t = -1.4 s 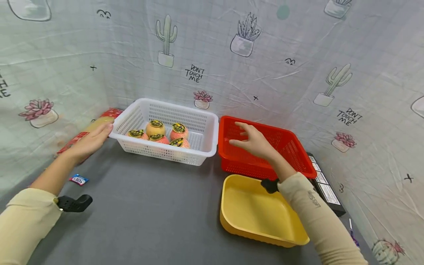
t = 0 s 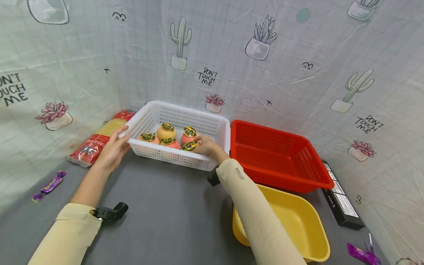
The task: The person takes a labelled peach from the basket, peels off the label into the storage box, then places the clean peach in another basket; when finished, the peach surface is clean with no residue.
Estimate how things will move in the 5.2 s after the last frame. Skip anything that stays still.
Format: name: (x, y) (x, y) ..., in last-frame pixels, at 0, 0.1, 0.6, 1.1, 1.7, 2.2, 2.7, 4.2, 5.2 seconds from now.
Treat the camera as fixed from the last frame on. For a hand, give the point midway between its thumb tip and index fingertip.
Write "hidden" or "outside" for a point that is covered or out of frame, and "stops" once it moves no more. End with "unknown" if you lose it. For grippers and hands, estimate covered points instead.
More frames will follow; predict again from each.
pink peach: (193, 149) (195, 147) (208, 145) (191, 210) (193, 214) (193, 210) stops
black and yellow fruit label: (190, 146) (193, 142) (208, 139) (189, 207) (190, 211) (193, 210) (196, 213) (248, 205) (250, 227)
right hand: (190, 146) (192, 142) (203, 140) (187, 205) (191, 211) (199, 204) (203, 216) (256, 211) (257, 222)

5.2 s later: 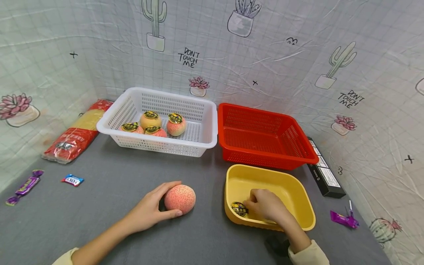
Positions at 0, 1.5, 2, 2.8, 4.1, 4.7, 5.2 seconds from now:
pink peach: (180, 199) (213, 207) (247, 141) (232, 146) hidden (230, 148) (230, 148)
left hand: (180, 197) (203, 147) (202, 147) (202, 148) (111, 124) (108, 126) (109, 127)
right hand: (246, 204) (209, 207) (243, 141) (233, 144) (194, 110) (153, 129) (149, 132)

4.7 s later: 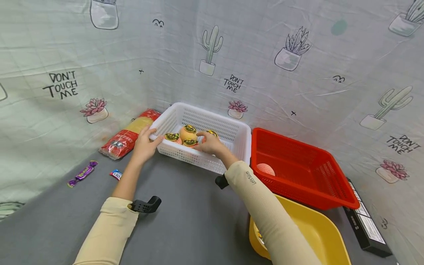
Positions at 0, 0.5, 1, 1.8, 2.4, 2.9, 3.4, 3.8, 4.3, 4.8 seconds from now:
pink and cream peach: (192, 146) (192, 146) (200, 139) (209, 221) (210, 226) stops
black and yellow fruit label: (189, 142) (189, 143) (201, 132) (211, 215) (210, 219) (209, 219) (209, 219) (208, 220) (239, 207) (293, 239)
left hand: (156, 133) (157, 134) (156, 133) (157, 131) (144, 119) (192, 196) (209, 221) stops
right hand: (193, 141) (187, 143) (195, 135) (204, 219) (205, 225) (222, 221) (218, 222) (217, 221) (249, 213) (297, 241)

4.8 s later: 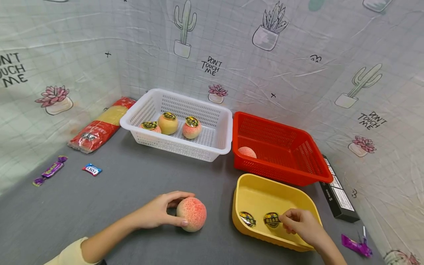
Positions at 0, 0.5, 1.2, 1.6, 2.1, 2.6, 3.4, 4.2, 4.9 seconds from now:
pink and cream peach: (191, 214) (192, 214) (191, 215) (191, 216) (192, 217) (240, 189) (268, 158) stops
black and yellow fruit label: (272, 219) (267, 226) stops
left hand: (189, 209) (189, 209) (188, 197) (207, 158) (209, 151) (209, 150) (209, 152) (208, 152) (127, 117)
right hand: (277, 221) (277, 232) (233, 203) (195, 207) (187, 218) (237, 187) (267, 156) (259, 150) (197, 115)

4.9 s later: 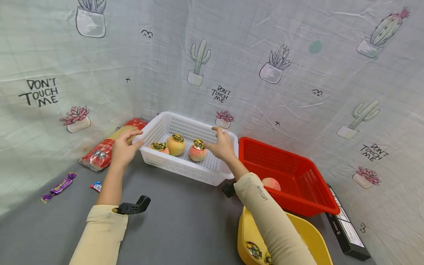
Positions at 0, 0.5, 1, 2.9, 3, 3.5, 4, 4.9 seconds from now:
speckled pink peach: (160, 150) (160, 150) (160, 150) (206, 239) stops
black and yellow fruit label: (158, 146) (158, 146) (158, 146) (211, 232) stops
left hand: (140, 136) (140, 138) (141, 138) (141, 125) (158, 128) (195, 219) (201, 235) (201, 235)
right hand: (206, 136) (167, 146) (159, 147) (205, 237) (206, 236) (220, 238) (218, 239) (220, 234)

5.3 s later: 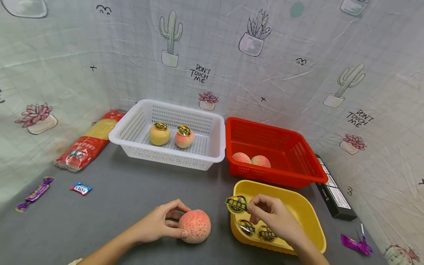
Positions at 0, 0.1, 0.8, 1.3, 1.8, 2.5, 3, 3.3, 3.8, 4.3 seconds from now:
speckled pink peach: (195, 226) (195, 226) (194, 227) (194, 227) (195, 226) (195, 228) (194, 229) (200, 227) (263, 178) (284, 158)
black and yellow fruit label: (237, 205) (246, 206) (260, 214) (261, 214) (262, 215) stops
left hand: (187, 224) (187, 224) (187, 225) (187, 225) (188, 223) (188, 164) (187, 157) stops
right hand: (245, 211) (253, 212) (267, 218) (268, 217) (237, 202) (190, 229) (191, 232) (198, 228) (261, 180) (281, 156)

